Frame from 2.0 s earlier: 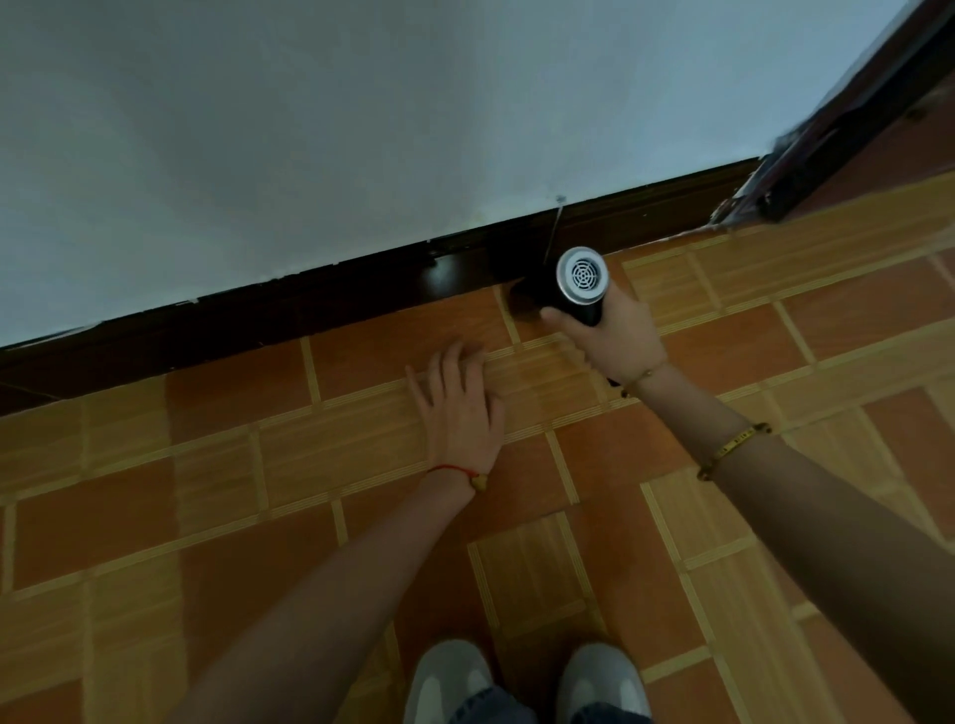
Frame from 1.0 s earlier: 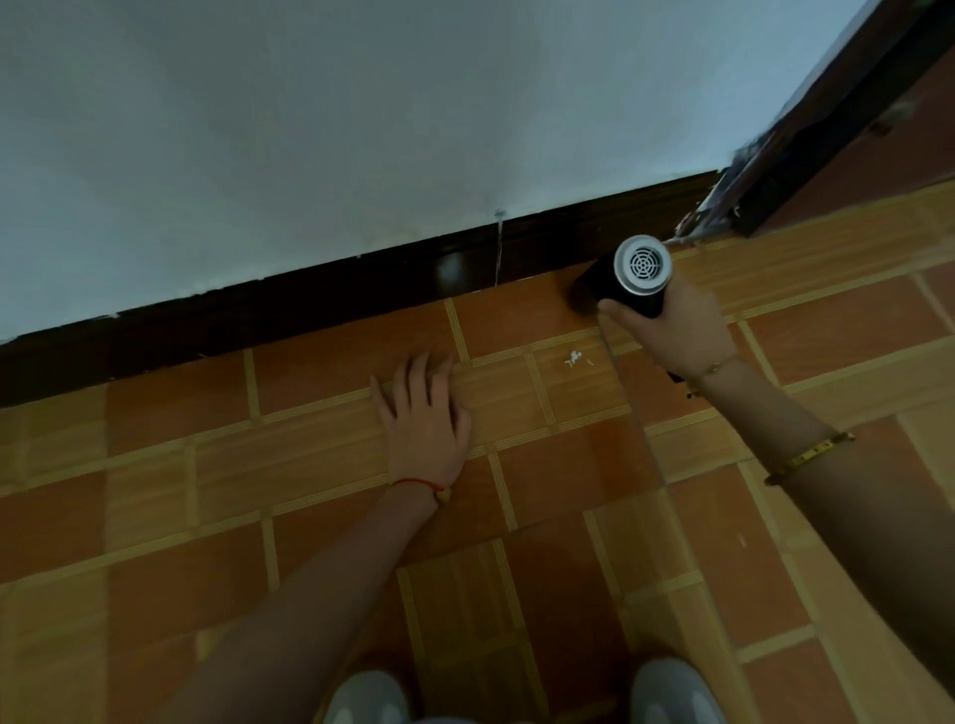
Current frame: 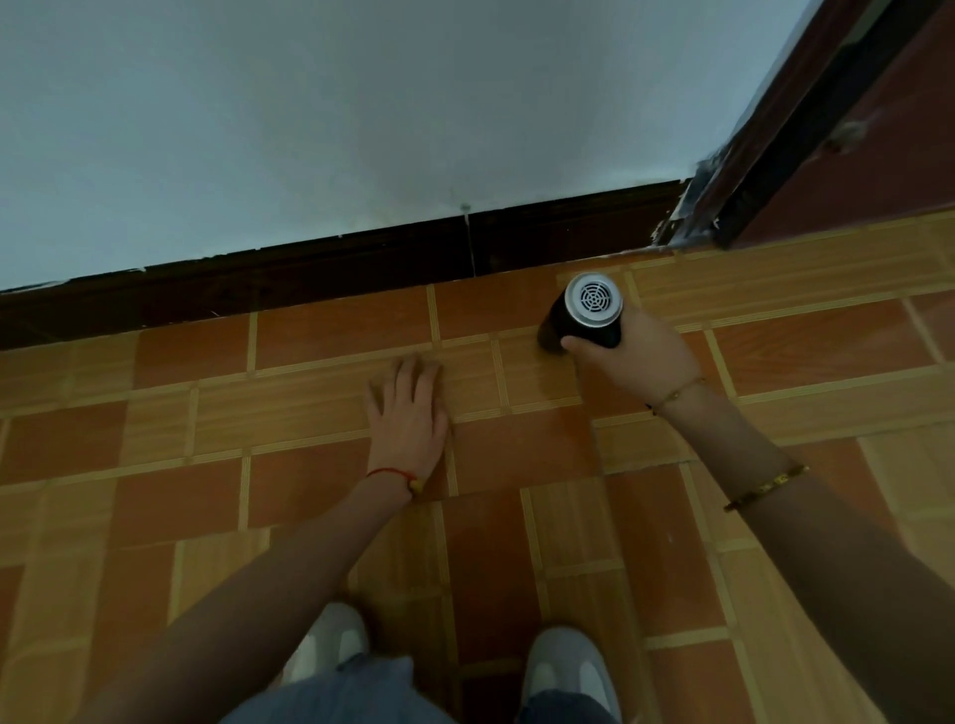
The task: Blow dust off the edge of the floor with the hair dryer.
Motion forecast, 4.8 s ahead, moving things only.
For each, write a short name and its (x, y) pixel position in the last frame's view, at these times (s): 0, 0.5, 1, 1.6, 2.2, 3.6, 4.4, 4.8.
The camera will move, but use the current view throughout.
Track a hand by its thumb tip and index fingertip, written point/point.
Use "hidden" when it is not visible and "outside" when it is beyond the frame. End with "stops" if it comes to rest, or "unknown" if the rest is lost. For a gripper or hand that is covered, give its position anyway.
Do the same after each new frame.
black cordless hair dryer with silver grille: (585, 316) (621, 294) (654, 261) (679, 249) (691, 247) (652, 350) (636, 261) (584, 269)
left hand: (436, 400)/(433, 367) (473, 386)/(467, 351) (478, 380)/(470, 342) (478, 379)/(471, 341) (479, 379)/(472, 341) (501, 397)/(496, 364) (499, 393)/(490, 357) (500, 394)/(492, 356)
right hand: (563, 337)/(588, 307) (591, 308)/(624, 308) (618, 267)/(664, 260) (641, 255)/(682, 264) (650, 250)/(694, 262) (628, 372)/(653, 346) (609, 271)/(654, 250) (558, 281)/(599, 253)

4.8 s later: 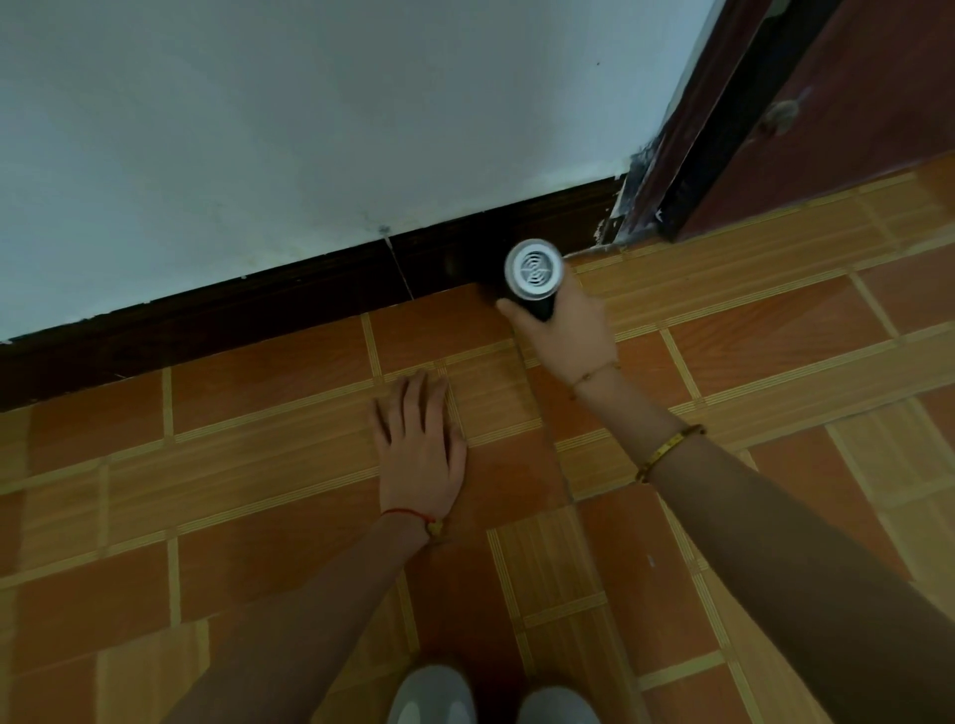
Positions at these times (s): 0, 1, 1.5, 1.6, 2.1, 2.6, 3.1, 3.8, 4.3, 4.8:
black cordless hair dryer with silver grille: (525, 282) (503, 291) (456, 305) (500, 293) (522, 292) (478, 313) (366, 334) (426, 318) (451, 308) (505, 305)
left hand: (453, 426)/(441, 385) (386, 442)/(380, 401) (387, 441)/(380, 400) (386, 441)/(381, 400) (388, 442)/(381, 403) (333, 454)/(322, 417) (314, 460)/(297, 423) (314, 460)/(298, 423) (322, 459)/(307, 424) (409, 411)/(398, 379)
right hand: (497, 300)/(540, 262) (477, 310)/(522, 273) (429, 327)/(471, 285) (468, 312)/(513, 279) (490, 304)/(543, 268) (448, 327)/(498, 285) (341, 352)/(382, 301) (401, 338)/(439, 288) (421, 329)/(463, 284) (481, 322)/(521, 281)

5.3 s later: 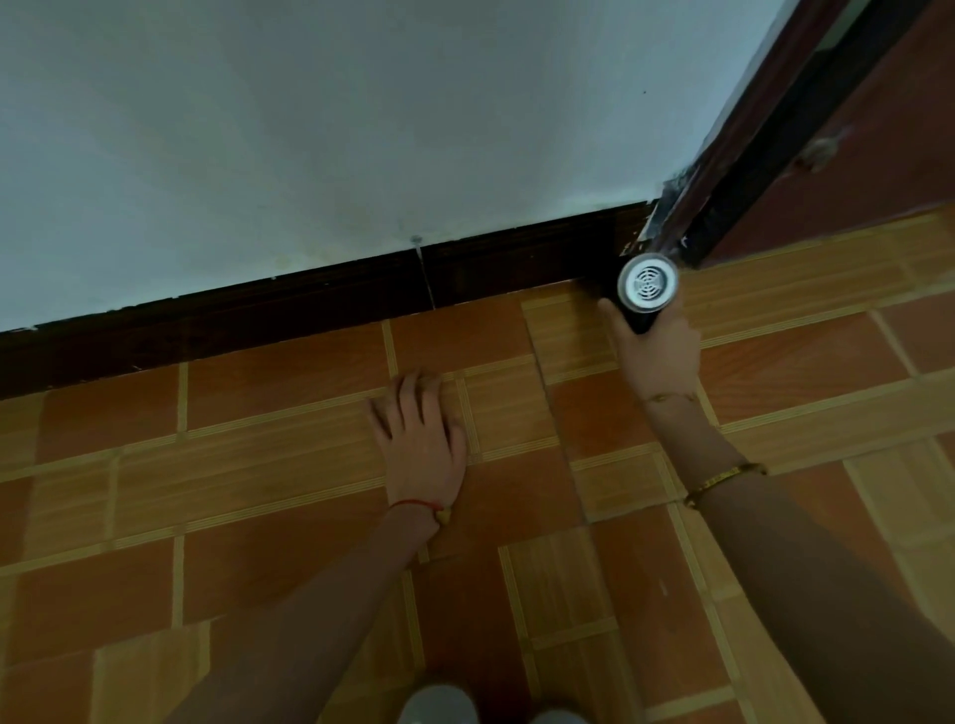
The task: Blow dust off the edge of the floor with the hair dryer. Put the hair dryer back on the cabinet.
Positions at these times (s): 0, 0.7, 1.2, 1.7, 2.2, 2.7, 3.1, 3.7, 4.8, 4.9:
black cordless hair dryer with silver grille: (636, 294) (589, 301) (559, 308) (505, 313) (487, 339) (510, 403) (499, 407) hidden hidden hidden
left hand: (449, 419)/(434, 383) (450, 419)/(435, 383) (419, 432)/(406, 398) (361, 461)/(350, 424) (356, 469)/(342, 435) (385, 478)/(390, 463) (387, 473)/(390, 466) unknown
right hand: (605, 299)/(662, 279) (557, 311)/(608, 286) (530, 319)/(583, 286) (475, 329)/(518, 304) (461, 356)/(485, 374) (499, 394)/(498, 432) (496, 395)/(482, 430) unknown

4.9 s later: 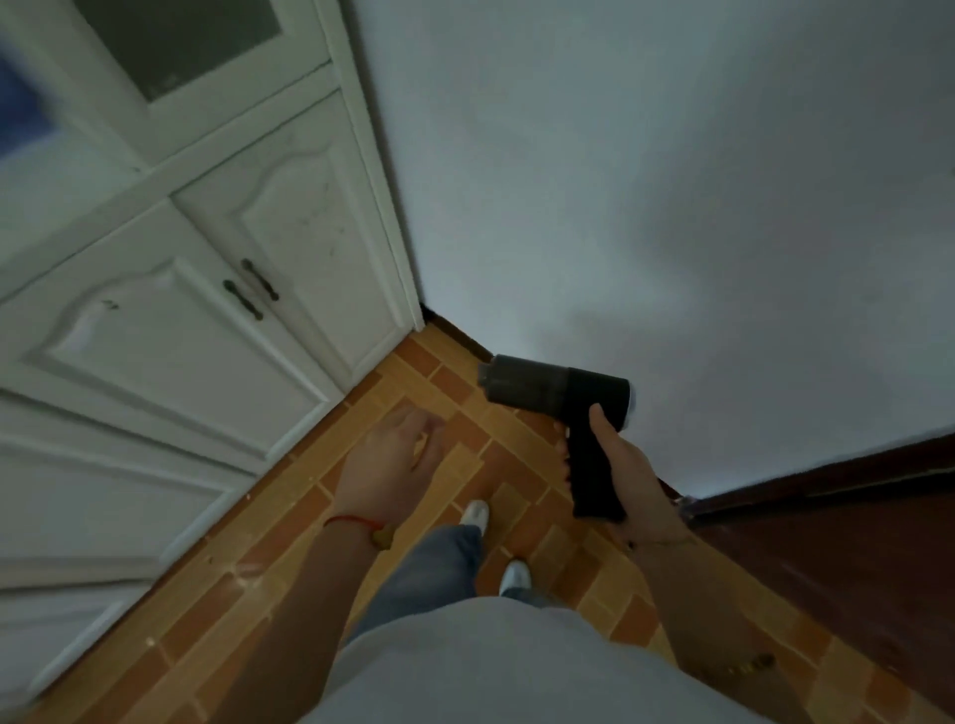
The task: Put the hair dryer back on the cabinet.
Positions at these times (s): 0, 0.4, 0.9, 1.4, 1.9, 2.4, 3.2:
black cordless hair dryer with silver grille: (576, 408) (355, 438) outside outside outside outside outside
left hand: (439, 429)/(444, 424) (218, 532)/(227, 514) outside outside outside outside outside
right hand: (585, 414)/(553, 438) (360, 440)/(353, 470) outside outside outside outside outside

